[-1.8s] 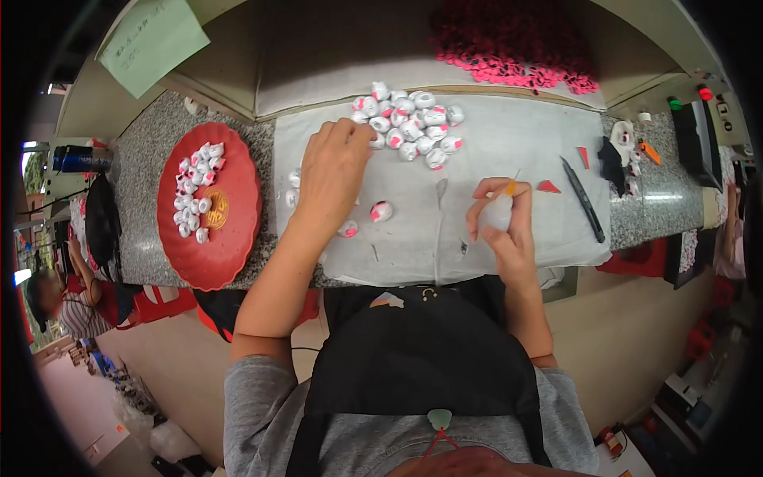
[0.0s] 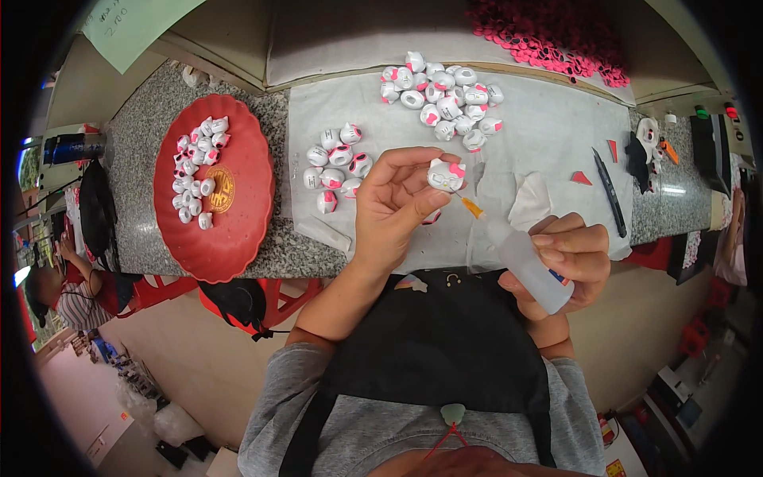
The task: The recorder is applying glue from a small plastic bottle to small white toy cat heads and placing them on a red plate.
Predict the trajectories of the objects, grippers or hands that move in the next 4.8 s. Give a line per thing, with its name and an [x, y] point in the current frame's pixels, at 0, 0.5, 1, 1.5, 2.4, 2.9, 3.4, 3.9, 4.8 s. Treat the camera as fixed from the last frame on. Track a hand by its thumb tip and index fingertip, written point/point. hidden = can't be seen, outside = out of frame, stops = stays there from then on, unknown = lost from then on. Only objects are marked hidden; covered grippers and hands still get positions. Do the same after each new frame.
clear glue bottle with orange nozzle: [528, 265] [529, 257] [528, 258] [533, 254] [477, 12] [572, 129] [548, 214] [530, 215] [526, 214]
white toy cat head: [446, 175] [450, 176] [450, 180] [452, 176] [432, 162] [429, 160] [475, 194] [476, 203] [481, 206]
tiny pink toy sunglasses: hidden hidden hidden hidden hidden [521, 125] [485, 216] [474, 213] [476, 214]
left hand: [445, 196]/[431, 151] [449, 198]/[437, 154] [454, 205]/[442, 162] [453, 199]/[446, 158] [432, 183]/[417, 146] [431, 181]/[416, 142] [463, 212]/[468, 183] [471, 225]/[469, 186] [467, 220]/[476, 189]
right hand: [486, 283]/[542, 258] [487, 279]/[544, 253] [489, 276]/[542, 253] [493, 270]/[546, 246] [474, 15]/[467, 1] [528, 132]/[533, 125] [500, 223]/[507, 212] [486, 222]/[502, 194] [479, 223]/[485, 189]

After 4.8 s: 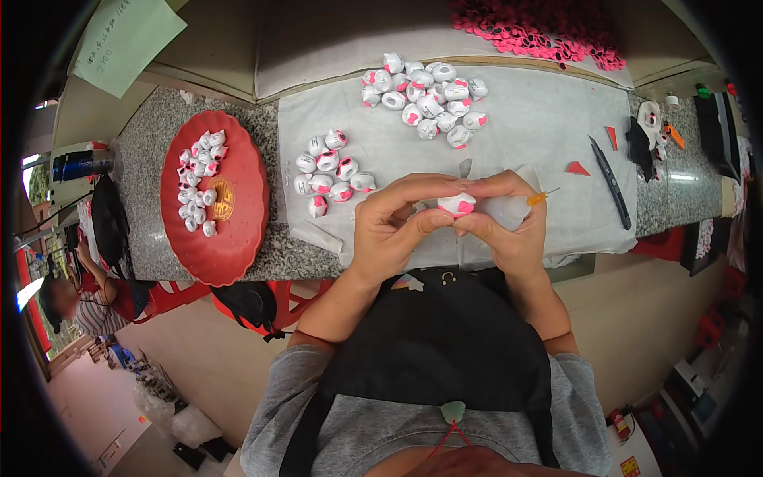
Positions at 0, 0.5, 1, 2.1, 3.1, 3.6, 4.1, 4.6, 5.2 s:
clear glue bottle with orange nozzle: [509, 210] [511, 208] [506, 209] [542, 184] [502, 252] [507, 251] [501, 253] [501, 255] [523, 96]
white toy cat head: [457, 204] [459, 200] [454, 204] [399, 193] stops
white toy cat head: hidden hidden hidden [419, 139] [421, 172] [418, 172] [423, 175] [422, 176] [398, 167]
left hand: [447, 219]/[453, 187] [448, 215]/[449, 179] [449, 218]/[451, 185] [417, 160]/[418, 128] [421, 195]/[408, 149] [419, 193]/[406, 149] [426, 198]/[413, 155] [430, 197]/[418, 157] [407, 189]/[388, 150]
right hand: [460, 221]/[465, 186] [462, 216]/[466, 185] [462, 218]/[461, 186] [540, 205]/[543, 162] [459, 271]/[514, 244] [464, 268]/[516, 243] [460, 272]/[514, 245] [460, 273]/[509, 247] [511, 110]/[519, 81]

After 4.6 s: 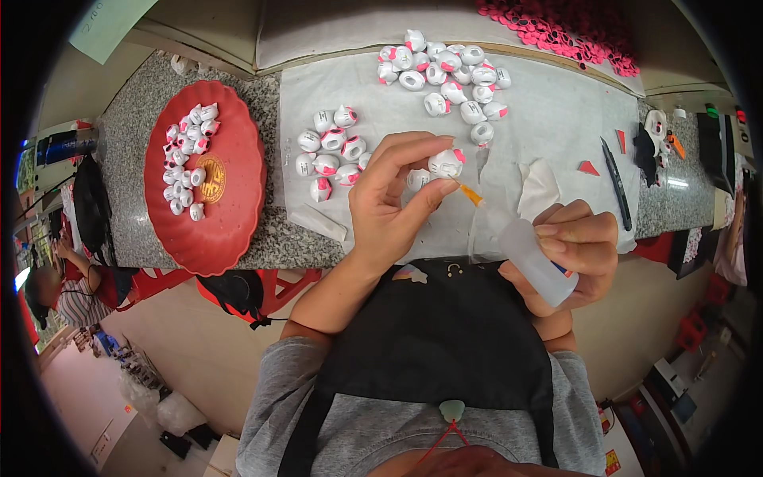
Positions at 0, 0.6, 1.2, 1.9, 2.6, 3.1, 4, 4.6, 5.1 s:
clear glue bottle with orange nozzle: [533, 254] [551, 92] [540, 16] [566, 202] [539, 204] [521, 203] [521, 195] [552, 187] [572, 191]
white toy cat head: [446, 163] [421, 151] [428, 150] [464, 170] [477, 187] [474, 198] [473, 186] [378, 150] [388, 139]
tiny pink toy sunglasses: hidden hidden [497, 16] [517, 189] [479, 199] [477, 210] [471, 197] hidden hidden
left hand: [452, 186]/[445, 143] [429, 176]/[412, 132] [434, 174]/[417, 132] [465, 192]/[458, 149] [474, 207]/[478, 172] [464, 215]/[474, 183] [464, 206]/[473, 172] [380, 162]/[389, 135] [466, 147]/[465, 135]
right hand: [486, 270]/[545, 247] [537, 104]/[549, 77] [512, 25]/[515, 22] [524, 194]/[534, 182] [493, 205]/[504, 194] [475, 218]/[484, 182] [477, 205]/[480, 173] [518, 181]/[526, 132] [565, 198]/[574, 167]

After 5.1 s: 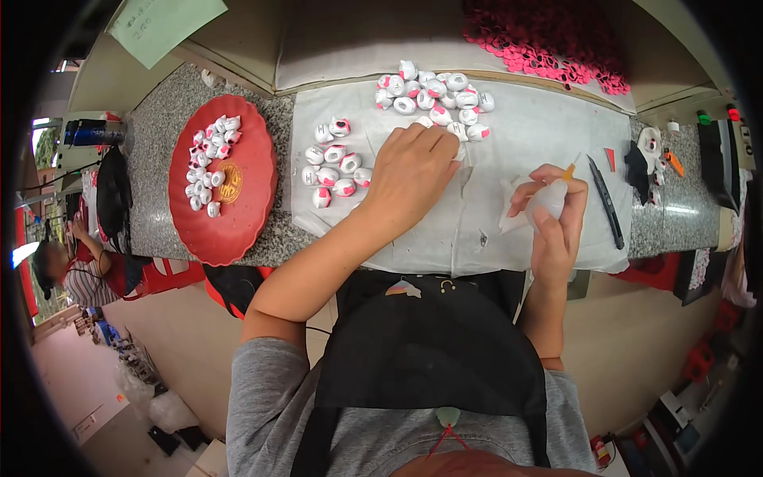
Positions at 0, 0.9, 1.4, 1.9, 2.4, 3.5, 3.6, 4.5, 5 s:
clear glue bottle with orange nozzle: [547, 202] [510, 242] [496, 250] [499, 247] [499, 249] [515, 62] [489, 35] [518, 207] [509, 217]
white toy cat head: [384, 156] [403, 139] stops
white toy cat head: [459, 150] [422, 167] [420, 171] [423, 172] [425, 175] [408, 161] [408, 160] [453, 189] [458, 198]
left hand: [453, 165]/[450, 154] [422, 189]/[413, 146] [422, 191]/[415, 150] [424, 193]/[419, 150] [430, 199]/[424, 155] [412, 182]/[400, 143] [413, 182]/[401, 143] [443, 207]/[449, 175] [450, 218]/[455, 183]
right hand: [540, 208]/[551, 180] [475, 263]/[534, 232] [455, 268]/[505, 242] [466, 258]/[514, 240] [460, 261]/[510, 238] [499, 71]/[506, 52] [488, 50]/[492, 35] [474, 210]/[482, 200] [470, 223]/[483, 193]

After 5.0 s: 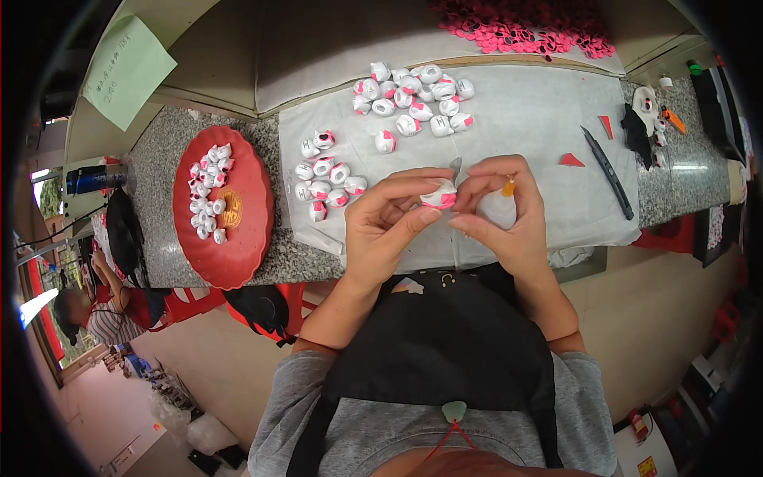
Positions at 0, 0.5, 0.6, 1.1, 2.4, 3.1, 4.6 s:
clear glue bottle with orange nozzle: [497, 206] [486, 209] [486, 209] [485, 200] [487, 185] [531, 188] [549, 181]
white toy cat head: [439, 196] [442, 211] [441, 211] [437, 193] [430, 189] [458, 179] hidden
tiny pink toy sunglasses: [439, 207] [437, 206] [437, 205] [435, 203] hidden [464, 188] hidden
white tissue: [510, 181] [510, 181] [510, 181] [510, 181] [442, 192] [493, 196] [493, 179]
left hand: [437, 216]/[435, 180] [431, 228]/[431, 197] [430, 226]/[431, 198] [425, 208]/[428, 178] [427, 205]/[425, 172] [447, 191]/[455, 160] [449, 205]/[449, 193]
right hand: [457, 218]/[466, 185] [445, 225]/[442, 193] [444, 228]/[441, 194] [442, 210]/[440, 178] [452, 194]/[462, 174] [499, 184]/[502, 165] [519, 177]/[518, 150]

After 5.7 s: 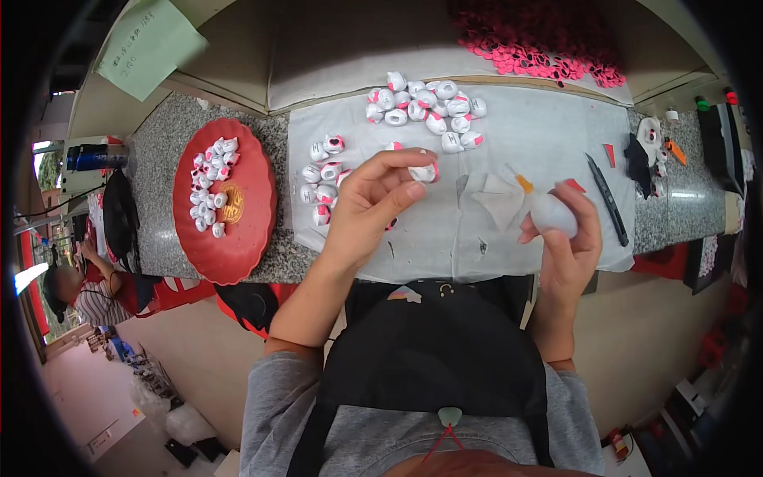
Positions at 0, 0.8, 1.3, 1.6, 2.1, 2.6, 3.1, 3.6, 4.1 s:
clear glue bottle with orange nozzle: [551, 213] [493, 269] [496, 273] [499, 270] [495, 268] [489, 271] [540, 162] [488, 39] [553, 107]
white toy cat head: [423, 171] [424, 182] [425, 190] [425, 189] [427, 191] [429, 193] [402, 165] [424, 163] [435, 163]
right hand: [547, 231]/[552, 195] [459, 290]/[510, 264] [460, 293]/[511, 269] [462, 292]/[511, 266] [460, 289]/[502, 265] [456, 289]/[498, 264] [518, 166]/[542, 145] [483, 44]/[478, 24] [526, 101]/[523, 82]

